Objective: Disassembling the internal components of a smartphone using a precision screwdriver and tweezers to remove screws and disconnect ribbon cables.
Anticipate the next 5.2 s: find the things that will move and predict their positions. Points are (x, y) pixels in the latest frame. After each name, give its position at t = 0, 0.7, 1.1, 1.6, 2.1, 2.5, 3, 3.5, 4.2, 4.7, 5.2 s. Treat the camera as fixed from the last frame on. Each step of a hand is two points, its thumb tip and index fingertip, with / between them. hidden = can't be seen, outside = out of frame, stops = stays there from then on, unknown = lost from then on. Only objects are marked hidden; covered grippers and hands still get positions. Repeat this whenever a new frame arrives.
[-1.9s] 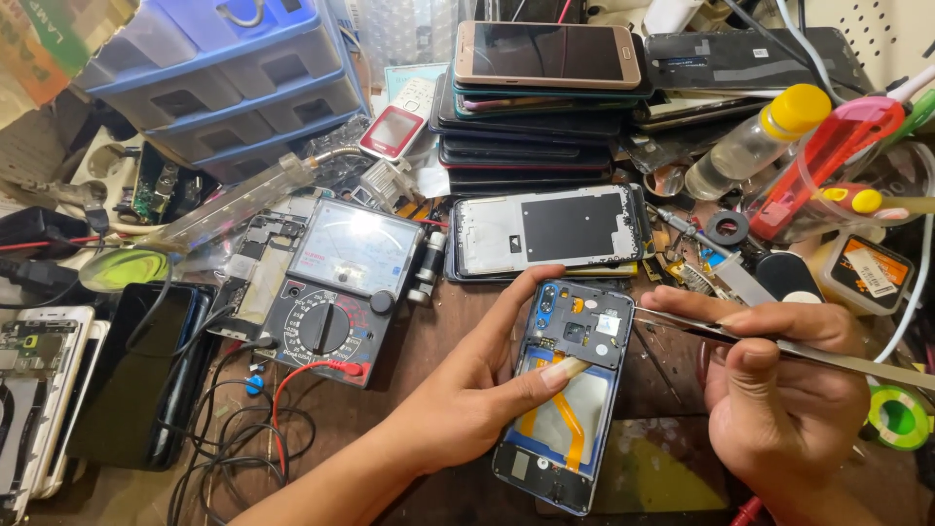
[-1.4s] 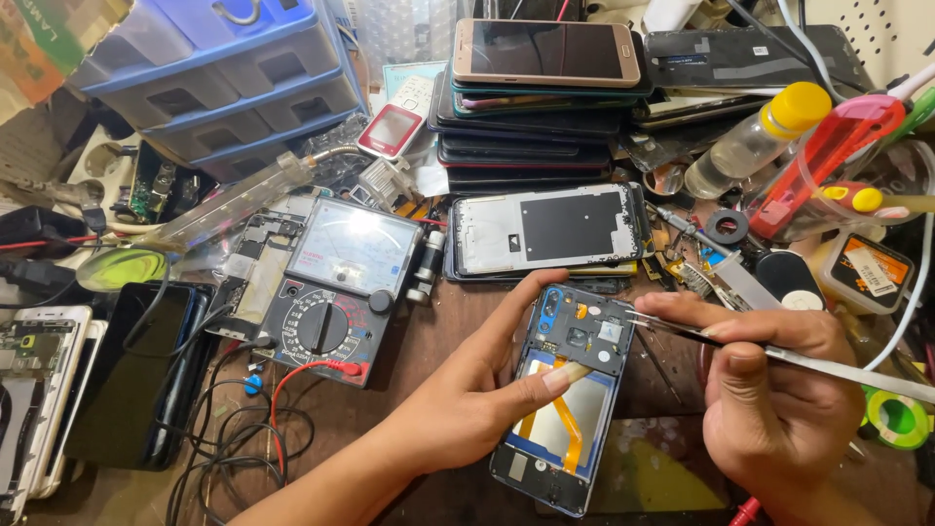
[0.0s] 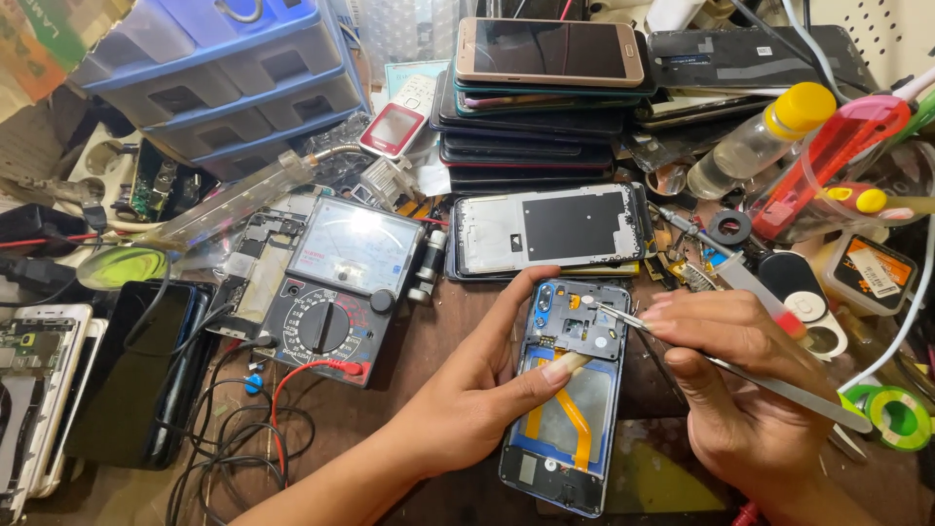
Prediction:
opened blue smartphone: (565, 396) (567, 401) (567, 396) (567, 399) (566, 398) (554, 383) (538, 392) (530, 397) stops
metal tweezers: (735, 368) (733, 364) (749, 375) (743, 364) (737, 360) (804, 387) (834, 310) (775, 373) (768, 380) stops
lime green precision screwdriver: (847, 406) (847, 406) (847, 406) (847, 406) (847, 406) (847, 406) (847, 406) (847, 406) (847, 406) (829, 376) (788, 378)
black motherboard cover with camera lenses: (580, 319) (583, 322) (580, 319) (581, 322) (581, 320) (572, 305) (574, 341) (567, 363) (584, 383) stops
left hand: (566, 363)/(564, 269) (566, 367)/(566, 273) (568, 363)/(563, 268) (570, 364)/(570, 267) (567, 365)/(568, 267) (553, 356)/(535, 243) (562, 437)/(567, 278) (558, 470)/(558, 309) (561, 478)/(571, 332) (572, 463)/(574, 330) (576, 452)/(576, 328)
right hand: (678, 350)/(660, 332) (673, 343)/(660, 329) (692, 347)/(678, 336) (683, 336)/(669, 330) (686, 346)/(672, 327) (787, 387)/(764, 355) (801, 319)/(779, 319) (761, 365)/(784, 358) (797, 321)/(794, 315) (817, 369)/(812, 338) unknown

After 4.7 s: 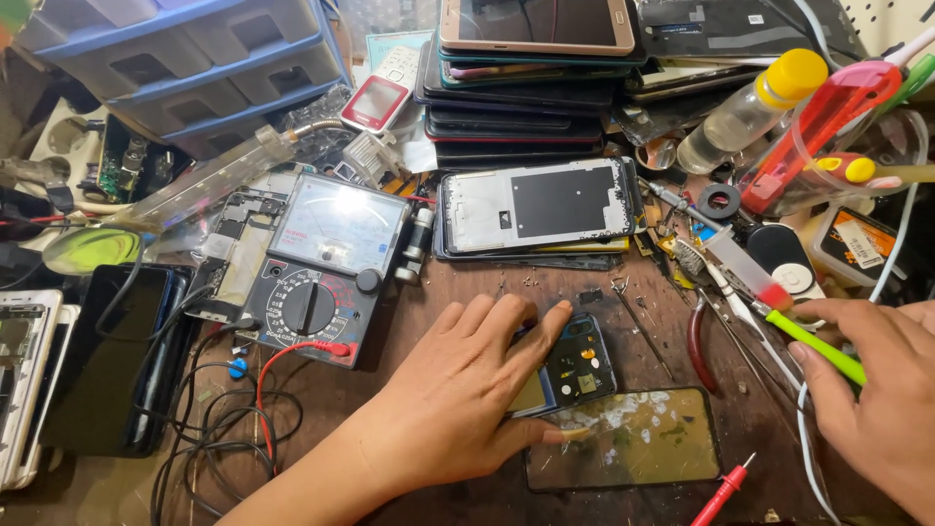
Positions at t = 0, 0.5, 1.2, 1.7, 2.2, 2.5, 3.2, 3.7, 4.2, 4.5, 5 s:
lime green precision screwdriver: (818, 346) (780, 348) (694, 353) (687, 363) (662, 350) (658, 341) (680, 327) (685, 326) (683, 334) (656, 359) (669, 357)

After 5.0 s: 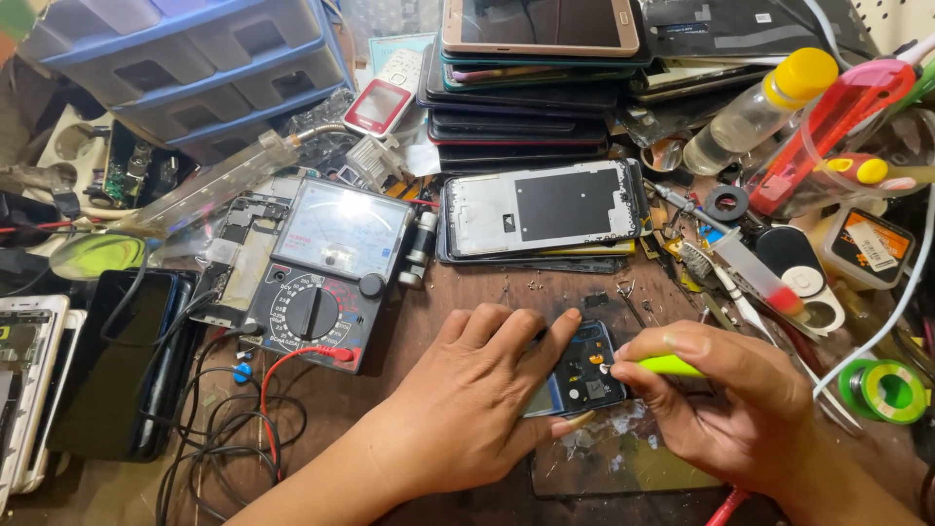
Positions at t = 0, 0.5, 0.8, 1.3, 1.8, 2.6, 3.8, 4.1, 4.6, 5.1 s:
lime green precision screwdriver: (672, 365) (672, 361) (676, 360) (655, 361) (668, 332) (659, 353) (667, 326) (668, 326) (666, 328) (760, 273)
left hand: (573, 429)/(574, 315) (573, 430)/(575, 317) (573, 427)/(575, 317) (574, 429)/(575, 315) (575, 426)/(575, 315) (576, 428)/(572, 311) (580, 431)/(546, 332) (579, 431)/(547, 332) (577, 431)/(547, 333) (574, 431)/(550, 339)
right hand: (626, 381)/(667, 341) (629, 385)/(663, 334) (644, 396)/(682, 328) (664, 397)/(655, 342) (708, 339)/(665, 306) (690, 387)/(671, 337) (699, 335)/(684, 284) (693, 335)/(680, 290) (668, 360)/(673, 281) (744, 274)/(817, 229)

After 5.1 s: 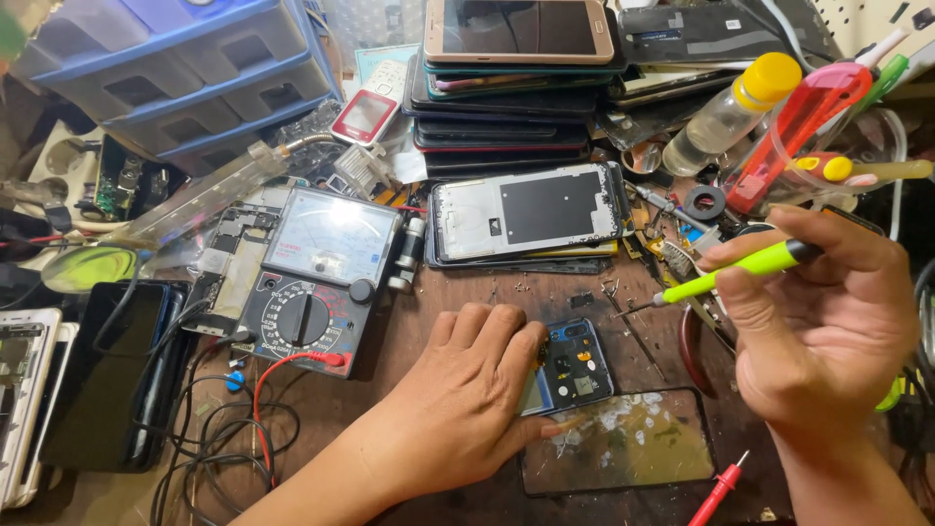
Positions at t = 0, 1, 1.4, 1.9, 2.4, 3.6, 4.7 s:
opened blue smartphone: (516, 377) (530, 355) (541, 357) (540, 356) (536, 369) (538, 374) (443, 268)
lime green precision screwdriver: (735, 270) (729, 348) (731, 353) (734, 360) (737, 368) stops
black motherboard cover with camera lenses: (576, 364) (559, 319) (566, 303) (563, 299) (565, 301) (579, 293) (568, 263)
left hand: (563, 429)/(537, 340) (564, 397)/(527, 280) (561, 408)/(526, 273) (544, 365)/(525, 269) (532, 362)/(532, 277) (537, 367)/(544, 283) (411, 242)/(408, 170)
right hand: (720, 271)/(787, 226) (712, 333)/(723, 330) (578, 358)/(591, 280) (568, 338)/(567, 266) (588, 354)/(556, 305) (610, 333)/(570, 285) (625, 283)/(604, 246)

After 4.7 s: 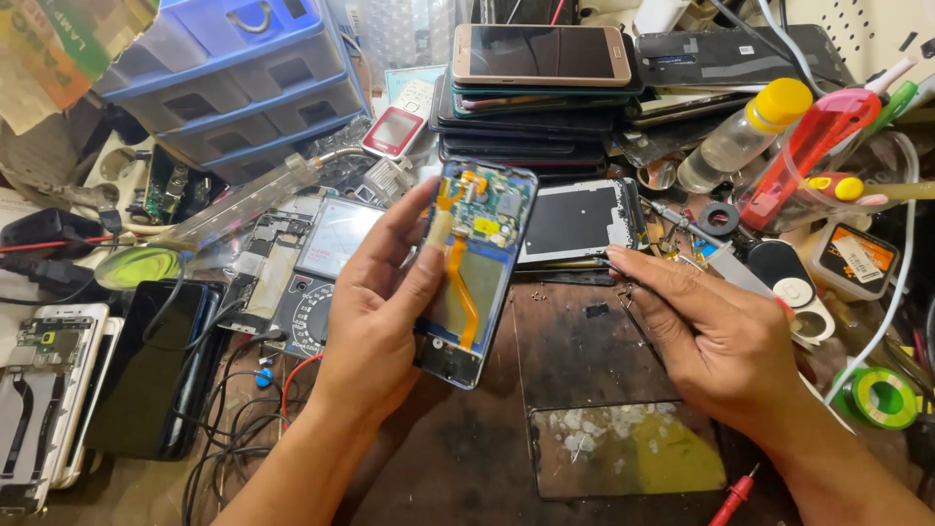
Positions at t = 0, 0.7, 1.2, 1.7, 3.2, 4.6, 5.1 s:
opened blue smartphone: (467, 275) (534, 380) (531, 380) (531, 377) (564, 368) stops
black motherboard cover with camera lenses: (584, 273) (561, 226) (553, 226) stops
left hand: (439, 250)/(437, 183) (527, 360)/(555, 298) (532, 376)/(558, 309) (533, 363)/(560, 309) (562, 389)/(542, 284) (560, 389)/(549, 268) (559, 383)/(551, 268)
right hand: (640, 293)/(619, 258) (574, 272)/(531, 235) (571, 260)/(527, 219) (627, 348)/(613, 241) (619, 333)/(608, 259) (618, 338)/(602, 272) (617, 338)/(601, 273)

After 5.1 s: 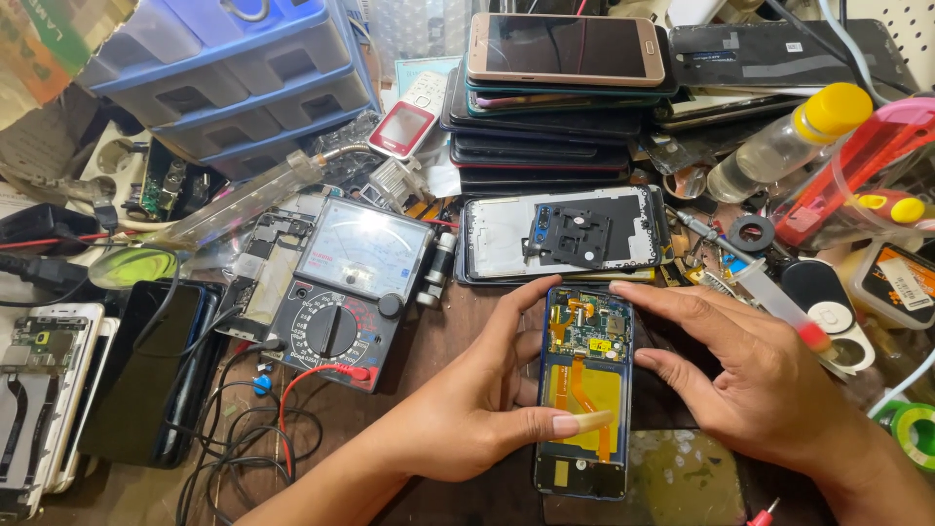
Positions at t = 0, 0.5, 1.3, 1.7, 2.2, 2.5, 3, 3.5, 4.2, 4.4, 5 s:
opened blue smartphone: (584, 392) (580, 408) (580, 419) (578, 413) (552, 399) (541, 391) (536, 380) (542, 381) (546, 390) (545, 386) (556, 393)
metal tweezers: hidden hidden hidden hidden (840, 421) (840, 421) (840, 421) (838, 418) (843, 368) (857, 371) outside
left hand: (575, 416)/(569, 285) (570, 412)/(570, 293) (573, 425)/(582, 309) (571, 419)/(575, 300) (561, 414)/(574, 296) (559, 440)/(575, 294) (551, 414)/(556, 277) (553, 411)/(558, 275) (572, 427)/(558, 279) (570, 421)/(552, 275) (571, 411)/(558, 277)
right hand: (637, 361)/(623, 291) (644, 366)/(642, 296) (647, 385)/(656, 313) (652, 379)/(656, 306) (809, 323)/(814, 266) (803, 372)/(811, 366) (807, 428)/(816, 417) (834, 420)/(842, 441) (850, 412)/(867, 370) (845, 411)/(870, 355) (852, 410)/(843, 389)

